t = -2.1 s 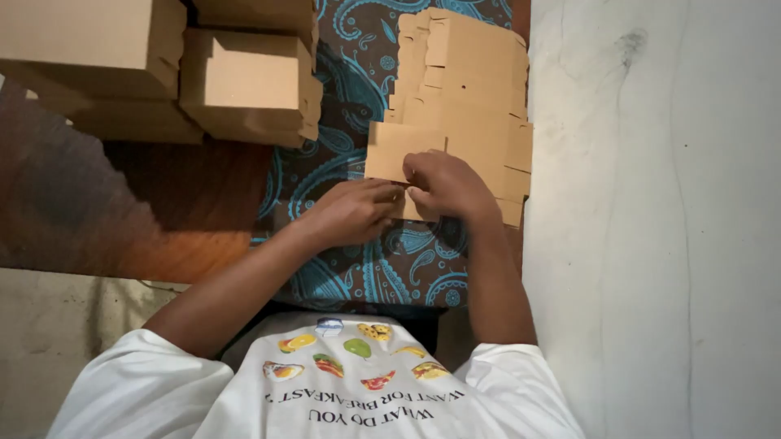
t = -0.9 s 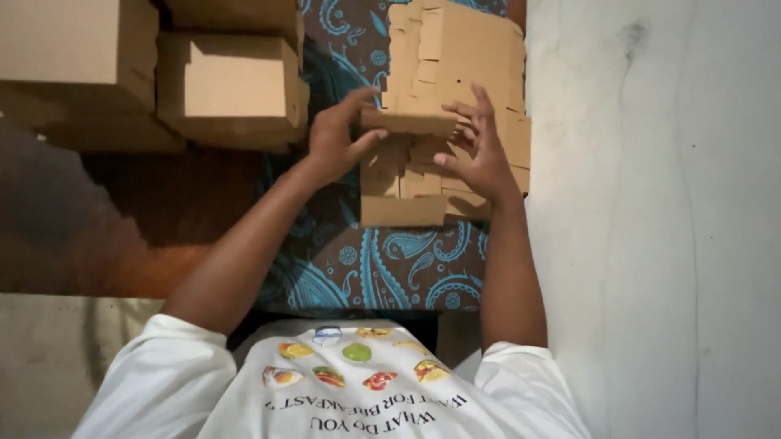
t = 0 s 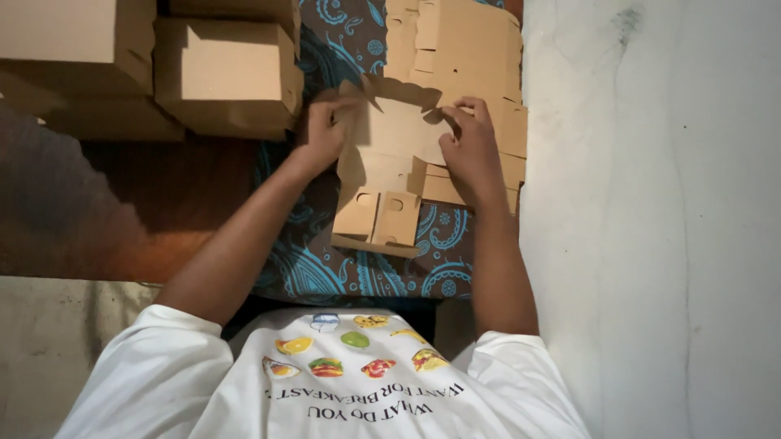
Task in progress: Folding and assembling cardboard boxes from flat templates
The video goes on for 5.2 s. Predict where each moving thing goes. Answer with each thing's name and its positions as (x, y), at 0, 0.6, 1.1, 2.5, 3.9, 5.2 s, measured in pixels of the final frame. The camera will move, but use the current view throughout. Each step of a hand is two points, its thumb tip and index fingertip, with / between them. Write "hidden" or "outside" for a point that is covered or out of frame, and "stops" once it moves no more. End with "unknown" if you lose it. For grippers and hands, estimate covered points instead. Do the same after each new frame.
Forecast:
brown cardboard clamshell box: (388, 165) (387, 170) (383, 172) (385, 166) (432, 154) (436, 167)
left hand: (343, 121)/(363, 99) (427, 123)/(433, 92) (434, 114)/(438, 110) (437, 102)/(440, 95) (417, 75)/(409, 66) (432, 80)/(433, 88)
right hand: (449, 141)/(442, 113) (444, 116)/(445, 102) (445, 110)/(444, 100) (447, 104)/(449, 99) (487, 103)/(502, 84) (435, 120)/(439, 82)

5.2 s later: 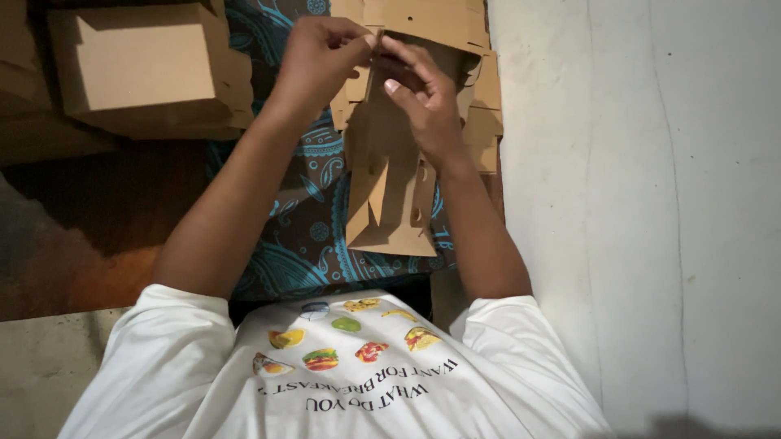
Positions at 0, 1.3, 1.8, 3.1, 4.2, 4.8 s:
brown cardboard clamshell box: (398, 137) (353, 99) (342, 97) (344, 71) stops
left hand: (376, 36)/(380, 44) (366, 44)/(367, 50) (366, 69)/(381, 61) (402, 122)/(408, 97) (390, 121)/(386, 81) (392, 125)/(395, 90)
right hand: (387, 83)/(384, 38) (409, 89)/(406, 83) (361, 135)/(371, 119) (401, 80)/(404, 73) (406, 80)/(416, 71) (388, 79)/(398, 77)

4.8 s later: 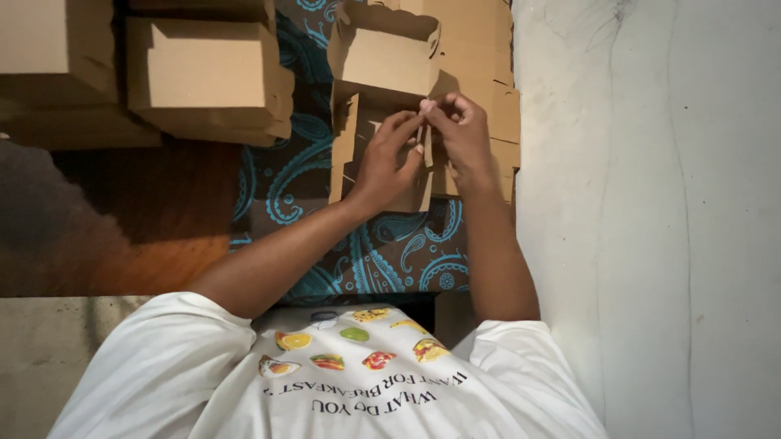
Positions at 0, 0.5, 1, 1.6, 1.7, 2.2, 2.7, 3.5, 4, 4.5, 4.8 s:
brown cardboard clamshell box: (383, 98) (440, 89) (437, 87) (481, 96) (484, 100) (456, 118) (440, 118) (445, 99) (446, 95) (440, 94) (445, 100)
left hand: (419, 148)/(425, 117) (396, 113)/(385, 76) (379, 106)/(383, 75) (404, 131)/(411, 119) (397, 133)/(406, 122) (387, 118)/(393, 116) (388, 100)/(378, 105) (388, 96)/(390, 101) (388, 97)/(391, 107) (383, 92)/(385, 104) (383, 92)/(385, 88)
right hand: (419, 107)/(428, 106) (478, 85)/(478, 96) (480, 91)/(492, 76) (421, 112)/(442, 66) (435, 106)/(453, 63) (476, 96)/(470, 83) (429, 109)/(434, 98) (400, 107)/(406, 93) (395, 107)/(401, 97) (397, 109)/(396, 93) (404, 104)/(407, 87)

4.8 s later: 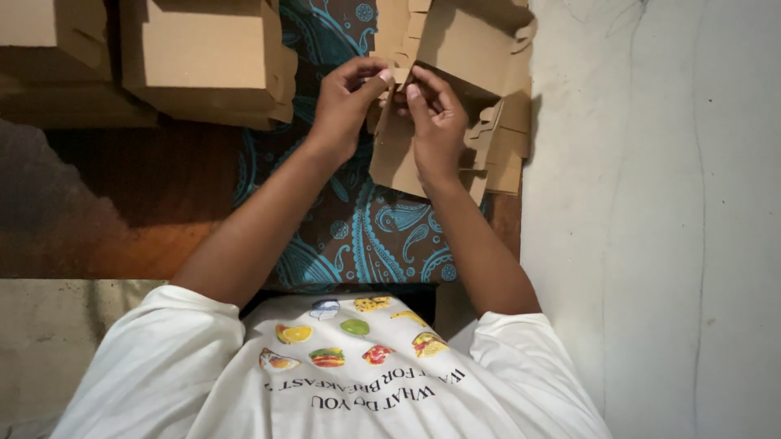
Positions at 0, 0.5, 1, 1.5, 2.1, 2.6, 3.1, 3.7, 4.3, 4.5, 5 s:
brown cardboard clamshell box: (454, 85) (445, 86) (431, 84) (404, 74) (394, 73) (411, 59) (394, 61) stops
left hand: (389, 75)/(391, 70) (397, 87)/(393, 88) (375, 84)/(367, 88) (423, 134)/(420, 129) (435, 152)/(441, 139) (432, 143)/(442, 130) (433, 137)/(437, 124) (434, 131)/(437, 122) (439, 133)/(441, 124) stops
right hand: (411, 88)/(414, 70) (398, 95)/(396, 76) (431, 100)/(435, 89) (450, 117)/(439, 105) (442, 115)/(439, 105) (447, 113)/(441, 99) (442, 115)/(440, 100) (442, 112)/(445, 97) (437, 115)/(442, 98) (433, 114)/(442, 99) (440, 114)/(450, 95)

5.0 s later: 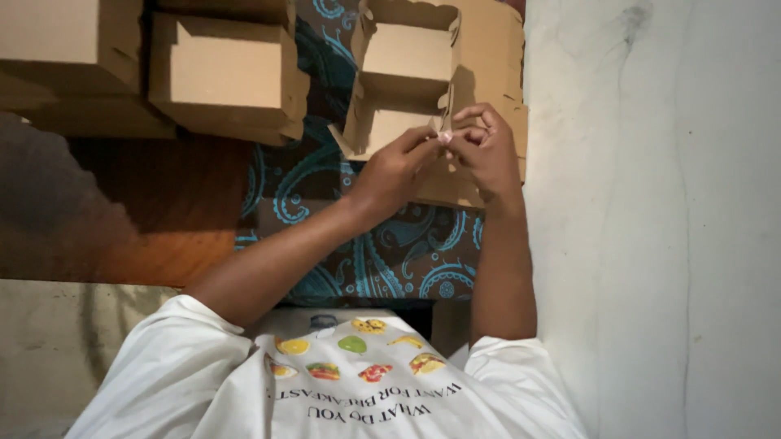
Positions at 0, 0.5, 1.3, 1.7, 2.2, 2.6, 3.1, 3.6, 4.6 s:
brown cardboard clamshell box: (400, 85) (401, 81) (418, 72) (427, 79) (421, 78) (433, 70) (439, 72) stops
left hand: (440, 156)/(447, 145) (430, 159)/(442, 122) (376, 105)/(361, 83) (376, 105)/(372, 105) (376, 95)/(373, 96) (392, 110)/(378, 102) (394, 121)/(387, 107) (392, 108)/(392, 104) (401, 121)/(397, 114)
right hand: (443, 138)/(453, 122) (434, 142)/(439, 127) (397, 154)/(395, 144) (373, 146)/(377, 148) (413, 133)/(415, 138) (398, 130)/(407, 123) stops

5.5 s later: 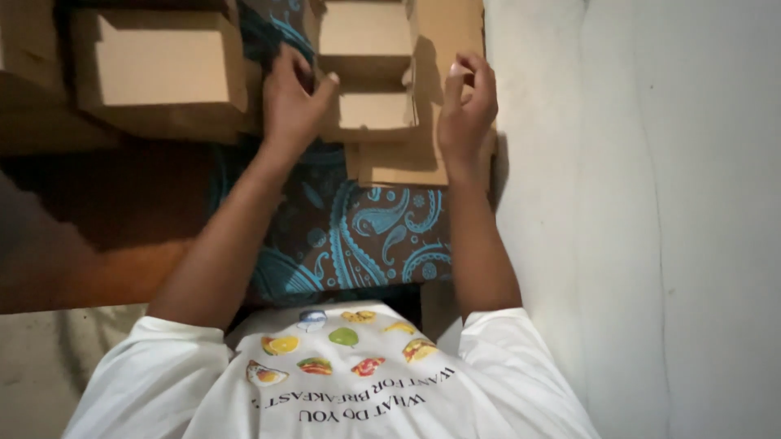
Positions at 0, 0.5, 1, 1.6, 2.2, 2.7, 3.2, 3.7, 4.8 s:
brown cardboard clamshell box: (366, 67) (380, 88) (375, 88) (371, 83) (376, 86) (372, 87) (377, 85) (377, 76) (373, 82)
left hand: (330, 77)/(307, 75) (325, 57)/(320, 57) (323, 76)/(316, 39) (317, 67)/(305, 80) (319, 99)/(342, 54) (323, 110)/(335, 61) (341, 90)/(337, 69) (336, 81)/(321, 40) (325, 61)/(301, 30)
right hand: (455, 70)/(453, 58) (440, 71)/(443, 55) (434, 92)/(451, 45) (427, 105)/(425, 73) (421, 118)/(418, 99) (414, 123)/(413, 104) (400, 103)/(402, 75) (392, 101)/(408, 57) (402, 94)/(433, 46)

